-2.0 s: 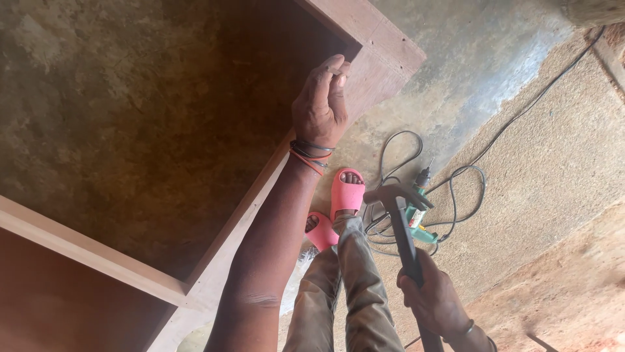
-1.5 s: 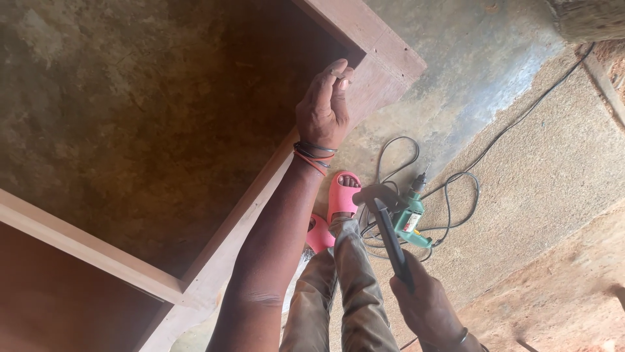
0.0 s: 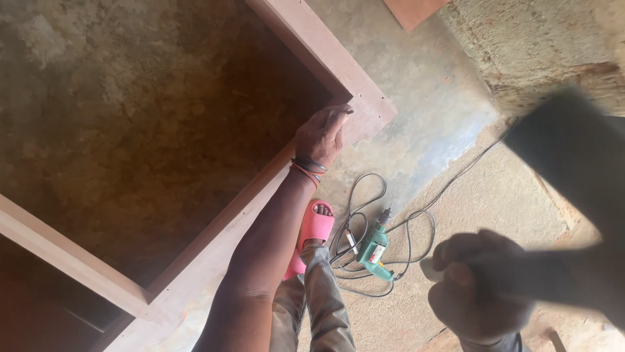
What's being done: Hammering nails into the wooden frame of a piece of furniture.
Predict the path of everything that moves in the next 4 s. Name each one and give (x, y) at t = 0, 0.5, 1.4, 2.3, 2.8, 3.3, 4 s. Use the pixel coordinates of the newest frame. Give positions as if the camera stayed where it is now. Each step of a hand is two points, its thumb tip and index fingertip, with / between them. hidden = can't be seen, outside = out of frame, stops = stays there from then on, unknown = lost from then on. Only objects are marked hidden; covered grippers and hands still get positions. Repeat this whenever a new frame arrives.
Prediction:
black claw hammer: (547, 274) (432, 172) (419, 231) (386, 166) (394, 241) (328, 307) (326, 312)
thin metal nail punch: (346, 111) (347, 113) (322, 111) hidden hidden (229, 222) (233, 219)
left hand: (338, 120)/(348, 110) (339, 120)/(347, 113) (323, 111)/(324, 105) (341, 118)/(345, 115) (242, 190)/(244, 185) (230, 223)/(231, 218) (236, 220)/(236, 217)
right hand: (444, 247)/(470, 231) (411, 215)/(430, 200) (406, 260)/(418, 250) (394, 204)/(405, 185) (383, 270)/(391, 259) (319, 334)/(326, 324) (316, 341)/(326, 326)

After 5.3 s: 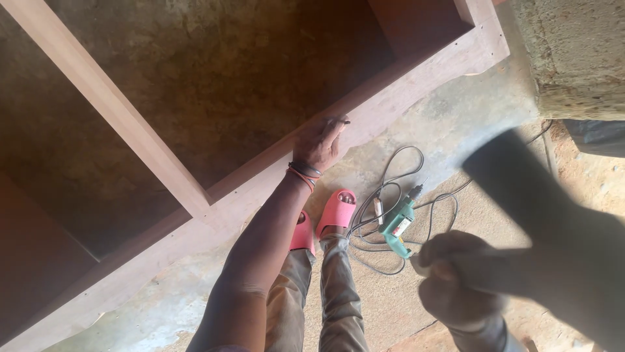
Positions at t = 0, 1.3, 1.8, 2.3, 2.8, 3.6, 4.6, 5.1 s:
black claw hammer: (527, 272) (395, 275) (382, 318) (292, 326) (279, 301) (253, 282) outside (268, 329)
thin metal nail punch: (343, 122) (243, 190) (208, 222) (223, 195) stops
left hand: (338, 126)/(345, 121) (246, 191)/(249, 188) (209, 222)/(211, 217) (223, 196)/(224, 195) (225, 196)/(226, 194) stops
right hand: (423, 243)/(435, 225) (396, 310)/(398, 301) (376, 336)/(379, 339) (282, 340)/(282, 332) (265, 332)/(274, 318) (244, 319)/(262, 294) (253, 350)/(262, 343) (238, 332)/(250, 323)

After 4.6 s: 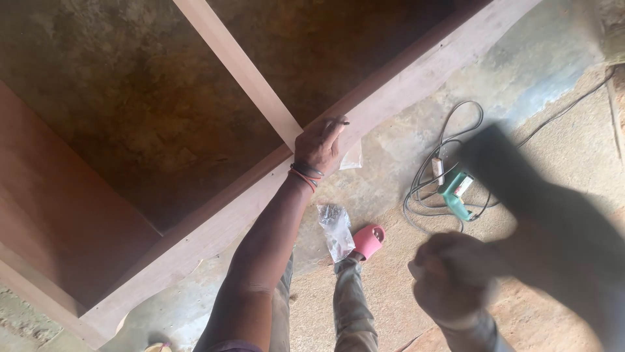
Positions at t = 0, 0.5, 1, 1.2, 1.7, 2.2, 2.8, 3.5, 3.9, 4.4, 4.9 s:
black claw hammer: (518, 254) (441, 220) (413, 216) (404, 258) (339, 287) (334, 303) (319, 270) (322, 260) (295, 242) (342, 304) (300, 337)
thin metal nail punch: (343, 123) (341, 121) (318, 121) (268, 152) (260, 175) (264, 171) (266, 174) (270, 180) (268, 174) (234, 180) (166, 245)
left hand: (336, 127)/(345, 119) (336, 127)/(345, 119) (318, 122)/(323, 119) (270, 152)/(274, 148) (260, 175)/(263, 172) (266, 174)/(269, 170) (267, 176)/(269, 174) (266, 180)/(271, 176) (267, 178)/(271, 171) (231, 180)/(232, 177) (162, 245)/(165, 241)
right hand: (423, 245)/(433, 237) (401, 231)/(418, 217) (398, 252)/(409, 238) (387, 286)/(393, 275) (333, 319)/(340, 306) (323, 332)/(332, 322) (310, 306)/(322, 288) (308, 296)/(318, 283) (293, 273)/(304, 266) (316, 329)/(323, 324) outside

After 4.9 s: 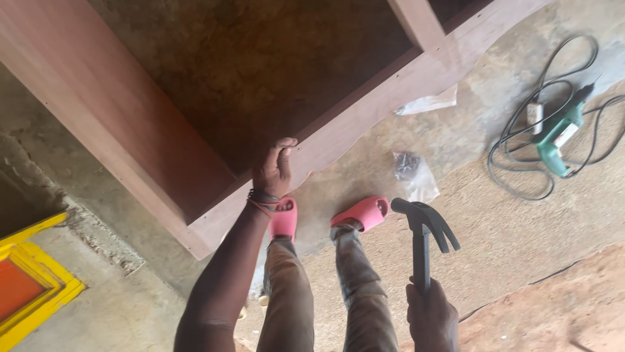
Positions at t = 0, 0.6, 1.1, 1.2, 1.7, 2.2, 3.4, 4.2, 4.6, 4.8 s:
black claw hammer: (421, 256) (338, 266) (332, 269) (331, 268) (334, 242) (325, 222) (322, 221) (393, 302) (424, 273) (426, 257)
thin metal nail punch: (290, 147) (290, 149) (290, 149) (290, 150) (297, 152) (298, 152) (291, 145) (292, 127) (361, 87) (401, 66)
left hand: (286, 147)/(289, 142) (291, 150)/(294, 148) (292, 151)/(293, 149) (292, 151)/(293, 149) (296, 156)/(301, 151) (295, 157)/(300, 150) (292, 152)/(296, 147) (294, 130)/(297, 130) (362, 88)/(369, 84) (396, 69)/(401, 64)
right hand: (409, 287)/(413, 280) (322, 293)/(330, 284) (317, 296)/(327, 287) (317, 295)/(328, 286) (319, 271)/(335, 263) (313, 257)/(326, 246) (313, 253)/(323, 250) (383, 329)/(390, 325) (408, 296)/(410, 297) (406, 281)/(407, 282)

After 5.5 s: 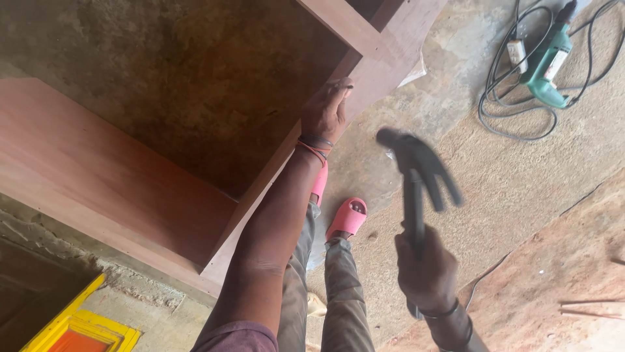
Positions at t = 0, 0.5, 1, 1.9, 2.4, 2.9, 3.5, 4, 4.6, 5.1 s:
black claw hammer: (413, 205) (395, 160) (385, 272) (299, 346) outside (276, 351) outside outside outside outside
thin metal nail punch: (347, 87) (347, 93) (219, 192) (197, 276) (197, 274) (198, 275) (206, 274) (206, 275) (202, 277) (205, 272)
left hand: (342, 92)/(348, 84) (340, 95)/(348, 83) (221, 192)/(224, 186) (196, 275)/(197, 275) (199, 273)/(199, 273) (201, 274)/(200, 273) stops
right hand: (398, 240)/(406, 230) (385, 189)/(395, 186) (371, 289)/(374, 296) outside outside outside outside outside outside outside

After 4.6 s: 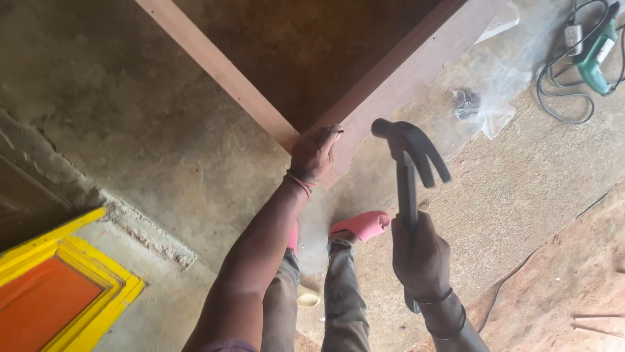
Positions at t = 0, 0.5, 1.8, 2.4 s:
black claw hammer: (407, 194) (394, 186) (435, 269) (473, 236)
thin metal nail punch: (338, 132) (339, 130) (334, 118) (432, 34)
left hand: (335, 135)/(340, 128) (335, 135)/(339, 127) (333, 135)/(327, 133) (432, 47)/(425, 52)
right hand: (395, 220)/(402, 217) (384, 219)/(396, 212) (438, 291)/(444, 293) (471, 255)/(477, 261)

